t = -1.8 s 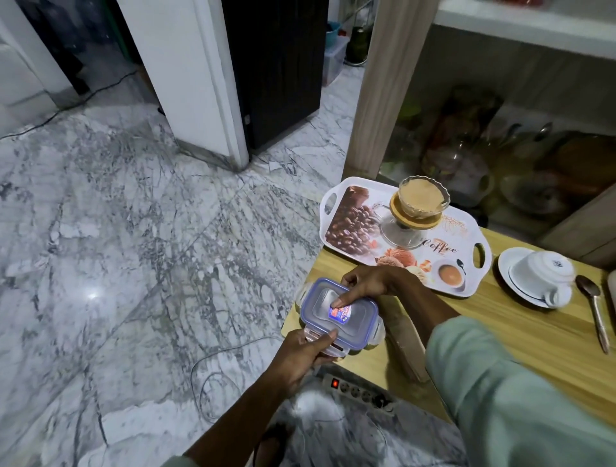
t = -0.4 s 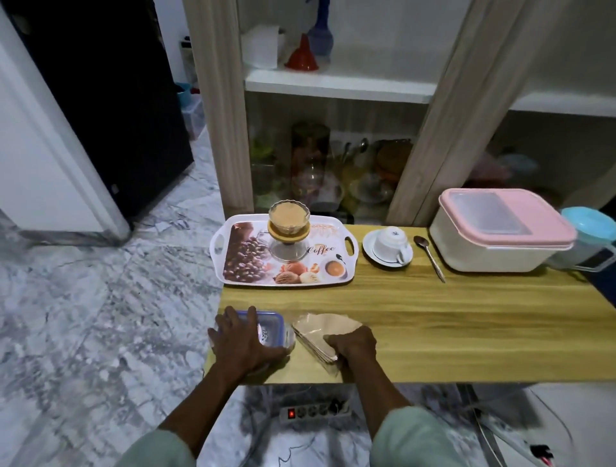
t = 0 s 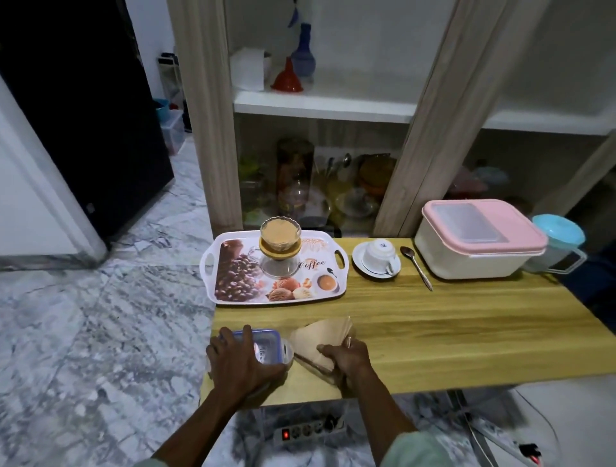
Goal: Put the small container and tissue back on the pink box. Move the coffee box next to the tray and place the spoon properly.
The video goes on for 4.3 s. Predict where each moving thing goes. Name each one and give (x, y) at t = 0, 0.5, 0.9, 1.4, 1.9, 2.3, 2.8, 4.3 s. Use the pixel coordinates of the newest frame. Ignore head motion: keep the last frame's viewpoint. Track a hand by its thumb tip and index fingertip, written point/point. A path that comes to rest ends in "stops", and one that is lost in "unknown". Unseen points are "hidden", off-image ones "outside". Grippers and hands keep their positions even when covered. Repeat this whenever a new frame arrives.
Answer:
clear lid with blue rim: (256, 348) (284, 268) (350, 248) (453, 217) (466, 220) (461, 222) stops
pack of brown paper coffee filters: (321, 342) (365, 262) (417, 243) (528, 205) (524, 212) (516, 215) (512, 214) hidden
small clear container of ground coffee: (265, 366) (265, 366) (265, 366) hidden hidden hidden hidden (246, 357)
left hand: (288, 361)/(248, 327) (318, 286)/(276, 242) (381, 268)/(344, 225) (486, 232)/(443, 201) (497, 230)/(456, 205) (494, 231)/(452, 207) (496, 227)/(453, 205) (290, 348)/(280, 343)
right hand: (316, 351)/(327, 347) (373, 263)/(369, 259) (411, 252)/(423, 241) (527, 210)/(561, 195) (520, 212)/(528, 204) (516, 212)/(513, 200) (508, 227)/(504, 203) (425, 276)/(424, 271)

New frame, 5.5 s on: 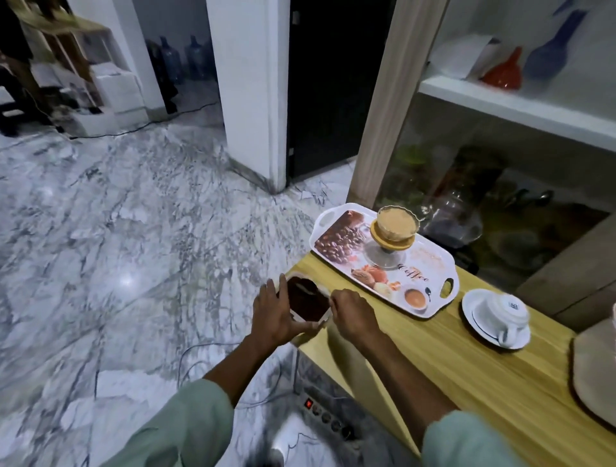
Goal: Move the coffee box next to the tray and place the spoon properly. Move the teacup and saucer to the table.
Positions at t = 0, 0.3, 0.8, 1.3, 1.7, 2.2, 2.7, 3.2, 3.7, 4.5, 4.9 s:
metal spoon: (322, 297) (330, 305) (319, 317) (335, 324) stops
white teacup: (504, 315) (504, 315) (504, 315) (504, 315) (504, 315) (502, 314) (521, 301) (475, 326) (421, 356) (392, 360) (394, 363)
white saucer: (494, 321) (494, 321) (494, 321) (494, 321) (494, 321) (495, 320) (506, 332) (469, 345) (409, 371) (381, 369) (390, 381)
left hand: (320, 323)/(281, 273) (320, 322)/(279, 277) (317, 323)/(280, 277) (363, 303)/(337, 263) (480, 307)/(448, 290) (475, 326)/(476, 338) (489, 329)/(494, 336) (446, 336)/(452, 338) (388, 375)/(393, 370) (361, 378)/(359, 364) (385, 372)/(377, 359)
right hand: (334, 301)/(333, 307) (337, 305)/(338, 313) (326, 316)/(324, 332) (402, 282)/(408, 300) (517, 321)/(518, 330) (505, 334)/(516, 344) (543, 323)/(543, 330) unknown

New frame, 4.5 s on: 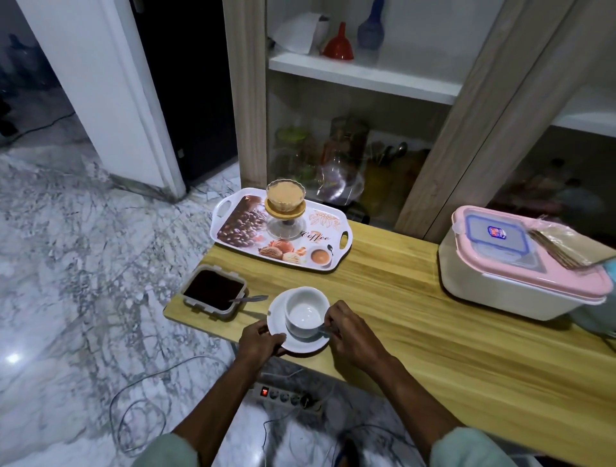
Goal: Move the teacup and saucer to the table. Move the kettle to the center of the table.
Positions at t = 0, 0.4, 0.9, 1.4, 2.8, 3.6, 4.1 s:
plastic pitcher with light blue lid: (603, 303) (603, 303) (603, 303) (603, 303) outside (443, 343) (416, 342)
left hand: (285, 338)/(282, 327) (298, 321)/(291, 314) (477, 306)/(458, 270) outside outside (430, 319)/(418, 336) (399, 302)/(379, 287)
right hand: (326, 330)/(328, 327) (338, 319)/(337, 314) (500, 300)/(512, 277) outside outside (499, 363)/(485, 361) (476, 339)/(465, 327)

